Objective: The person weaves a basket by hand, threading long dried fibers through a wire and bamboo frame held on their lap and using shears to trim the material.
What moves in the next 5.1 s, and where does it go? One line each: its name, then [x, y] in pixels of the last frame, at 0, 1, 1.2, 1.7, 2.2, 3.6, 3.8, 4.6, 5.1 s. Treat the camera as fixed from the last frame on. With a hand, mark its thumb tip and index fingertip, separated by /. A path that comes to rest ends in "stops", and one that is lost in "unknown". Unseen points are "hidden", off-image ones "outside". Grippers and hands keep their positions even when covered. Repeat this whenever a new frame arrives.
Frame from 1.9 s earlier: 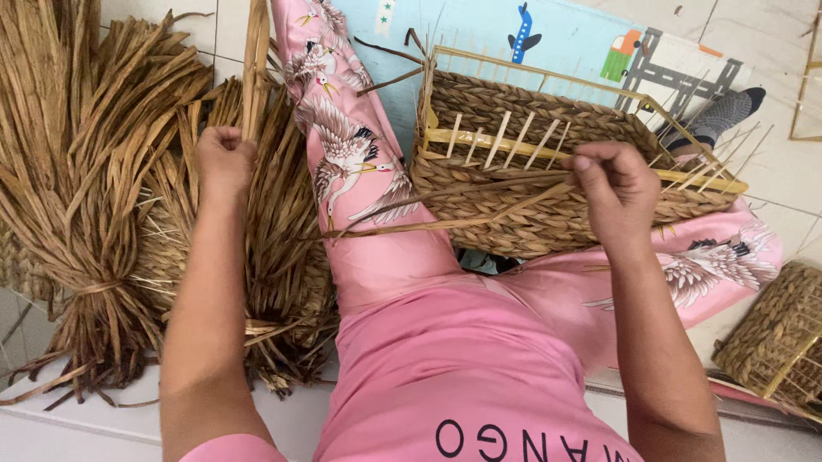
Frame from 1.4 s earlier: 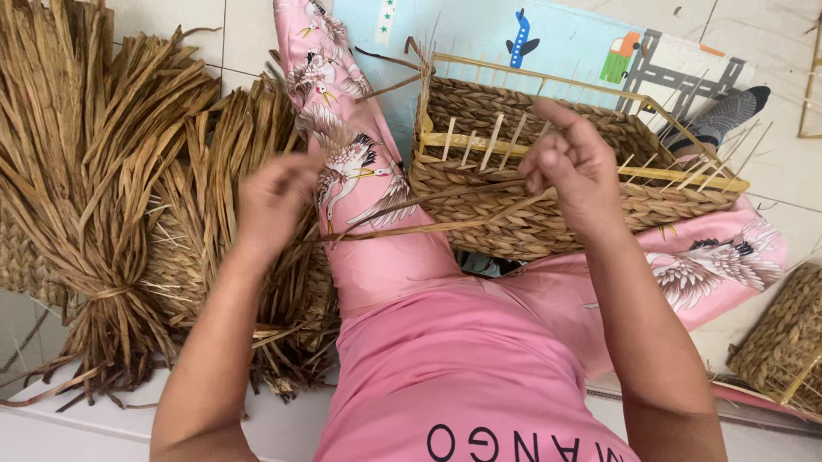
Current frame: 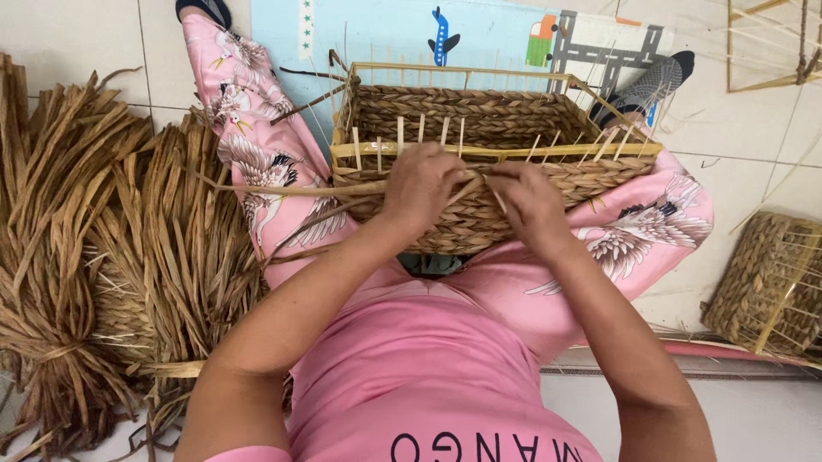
long dried fiber strand: [327, 191] [320, 206] [308, 205] [352, 210] [355, 181] [382, 132] [335, 138] [315, 182] [337, 189]
left hand: [458, 174]/[459, 171] [450, 165]/[451, 160] [415, 163]/[421, 151] [467, 186]/[462, 191] [432, 181]/[438, 173] [452, 184]/[463, 180] [444, 180]/[438, 159] [410, 167]/[417, 160] [439, 212]/[444, 202]
right hand: [495, 190]/[491, 179] [481, 174]/[488, 160] [473, 170]/[475, 159] [487, 168]/[492, 158] [478, 159]/[476, 158] [465, 173]/[471, 159] [459, 179]/[451, 167] [455, 162]/[463, 163] [437, 168]/[443, 159]

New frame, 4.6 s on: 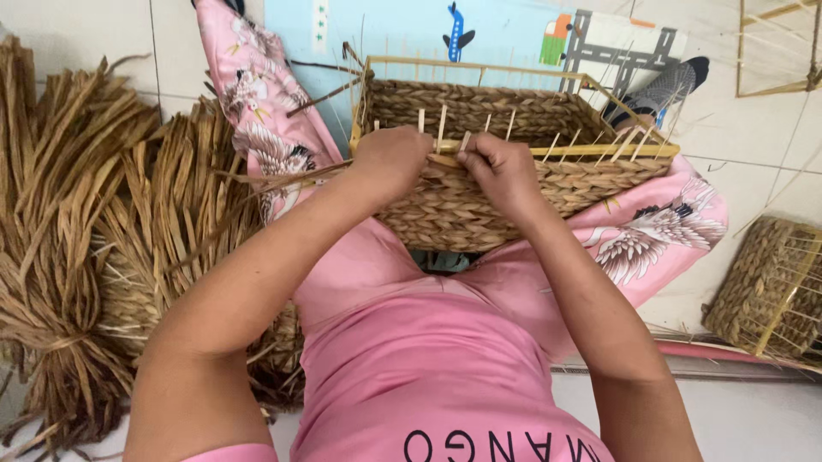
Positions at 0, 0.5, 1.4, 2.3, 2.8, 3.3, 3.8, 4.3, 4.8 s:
long dried fiber strand: [315, 173] [338, 181] [315, 196] [293, 169] [377, 103] [259, 167] [307, 199] [316, 189] [296, 169]
left hand: [413, 159]/[420, 152] [443, 206]/[448, 195] [421, 166]/[417, 160] [402, 161]/[397, 151] [436, 192]/[445, 174] [427, 181]/[426, 182] [388, 171]/[392, 161] [423, 206]/[405, 172] [393, 157]/[397, 148]
right hand: [459, 154]/[468, 155] [440, 160]/[447, 151] [455, 170]/[439, 159] [426, 169]/[440, 160] [436, 154]/[444, 148] [436, 160]/[439, 153] [435, 149]/[431, 145] [437, 147]/[432, 143] [437, 149]/[445, 144]

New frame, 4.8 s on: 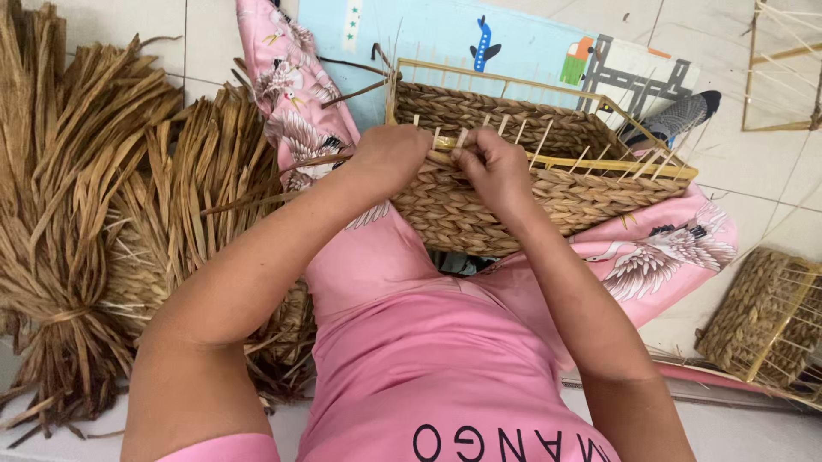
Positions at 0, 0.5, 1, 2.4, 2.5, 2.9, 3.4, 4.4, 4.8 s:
long dried fiber strand: [315, 162] [339, 175] [382, 115] [328, 98] [276, 132] [393, 146] [318, 157] [368, 178] [278, 210]
left hand: [411, 158]/[416, 149] [417, 188]/[421, 176] [434, 189]/[431, 178] [410, 154]/[414, 131] [419, 163]/[414, 151] [393, 157]/[395, 153] [390, 184]/[391, 177] [398, 173]/[399, 147] [402, 150]/[403, 143]
right hand: [457, 153]/[465, 149] [431, 161]/[436, 152] [435, 163]/[442, 155] [429, 165]/[434, 160] [431, 169]/[434, 159] [430, 166]/[428, 160] [430, 152]/[430, 148] [416, 160]/[417, 157] [417, 174]/[417, 156]

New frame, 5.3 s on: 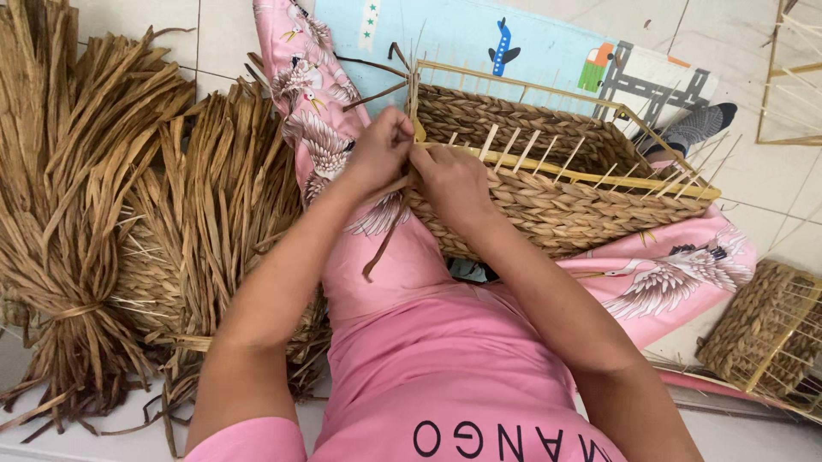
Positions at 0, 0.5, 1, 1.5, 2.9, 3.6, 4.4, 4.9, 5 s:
long dried fiber strand: [385, 191] [366, 200] [361, 198] [361, 198] [361, 198] [361, 198] [395, 178] [404, 152] [400, 161]
long dried fiber strand: hidden hidden hidden hidden [299, 176] [308, 165] [301, 158] [290, 161] [291, 159]
left hand: [417, 149]/[414, 135] [397, 138]/[389, 137] [340, 116]/[335, 109] [254, 185]/[240, 189] [404, 148]/[401, 139] [411, 155]/[414, 148] [402, 161]/[399, 154] [386, 160]/[387, 148] [390, 160]/[385, 154]
right hand: [421, 167]/[417, 157] [434, 180]/[436, 161] [472, 167]/[475, 160] [491, 159]/[490, 154] [435, 166]/[435, 156] [434, 165]/[437, 149] [423, 167]/[428, 162] [418, 155]/[416, 143] [413, 155]/[412, 145]

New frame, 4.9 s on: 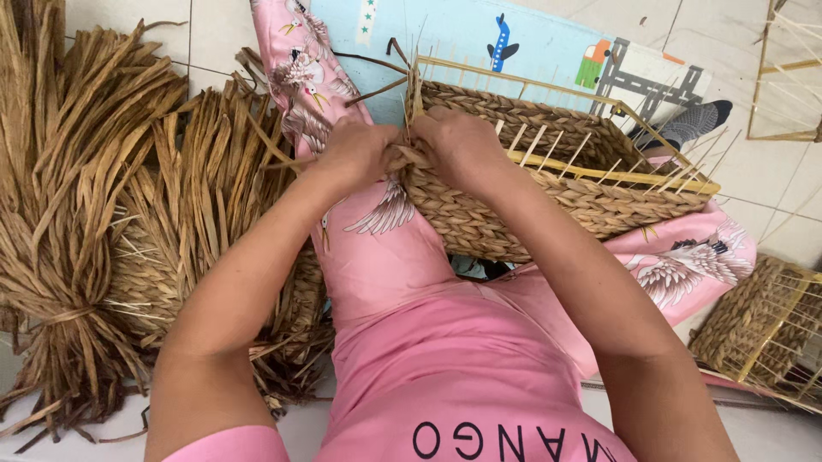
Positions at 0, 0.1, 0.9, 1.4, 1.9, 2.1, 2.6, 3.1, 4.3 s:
woven basket with yellow wire frame: [545, 164] [542, 165] [548, 156] [539, 147] [553, 179] [518, 173] [499, 131] [507, 132] [507, 117]
long dried fiber strand: [405, 154] [400, 164] [350, 282] outside [650, 429] outside [723, 435] outside hidden
long dried fiber strand: [289, 160] [290, 159] [344, 68] [629, 69] [648, 70] [606, 47] [577, 36] [632, 48] [555, 148]
left hand: [387, 158]/[387, 145] [390, 158]/[385, 152] [416, 191]/[410, 177] [402, 74]/[402, 60] [443, 78]/[427, 45] [392, 130]/[374, 99] [371, 144]/[343, 116] [598, 163]/[611, 138] [585, 184]/[588, 169]
right hand: [419, 153]/[417, 140] [414, 153]/[412, 142] [428, 144]/[424, 124] [670, 166]/[678, 161] [678, 227]/[686, 224] [658, 218]/[670, 217] [626, 177]/[636, 175] [640, 165]/[648, 158] [639, 129]/[638, 127]

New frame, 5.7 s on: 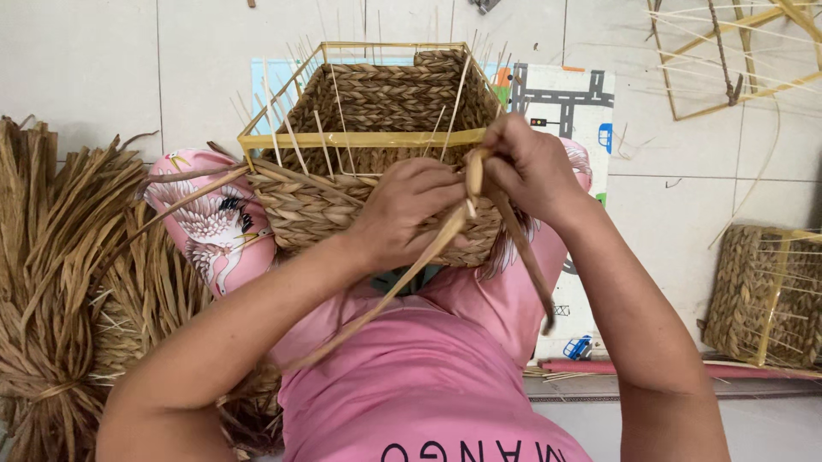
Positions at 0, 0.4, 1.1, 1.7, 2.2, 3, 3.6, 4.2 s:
woven basket with yellow wire frame: [379, 154] [381, 154] [392, 153] stops
long dried fiber strand: [398, 285] [369, 250] [329, 179] [350, 171] [318, 166] [321, 164] [269, 222] [265, 219]
left hand: [468, 241]/[466, 192] [494, 283]/[533, 265] [431, 171]/[438, 162] [451, 209]/[438, 190] [432, 156]/[434, 147] [434, 191]/[442, 172] [463, 145]/[452, 147] [424, 172]/[427, 163]
right hand: [487, 158]/[495, 136] [470, 161]/[476, 147] [479, 164]/[478, 158] [483, 148]/[482, 149] [489, 148]/[488, 147] [463, 164]/[475, 152] [473, 181]/[476, 172] [469, 156]/[464, 147]

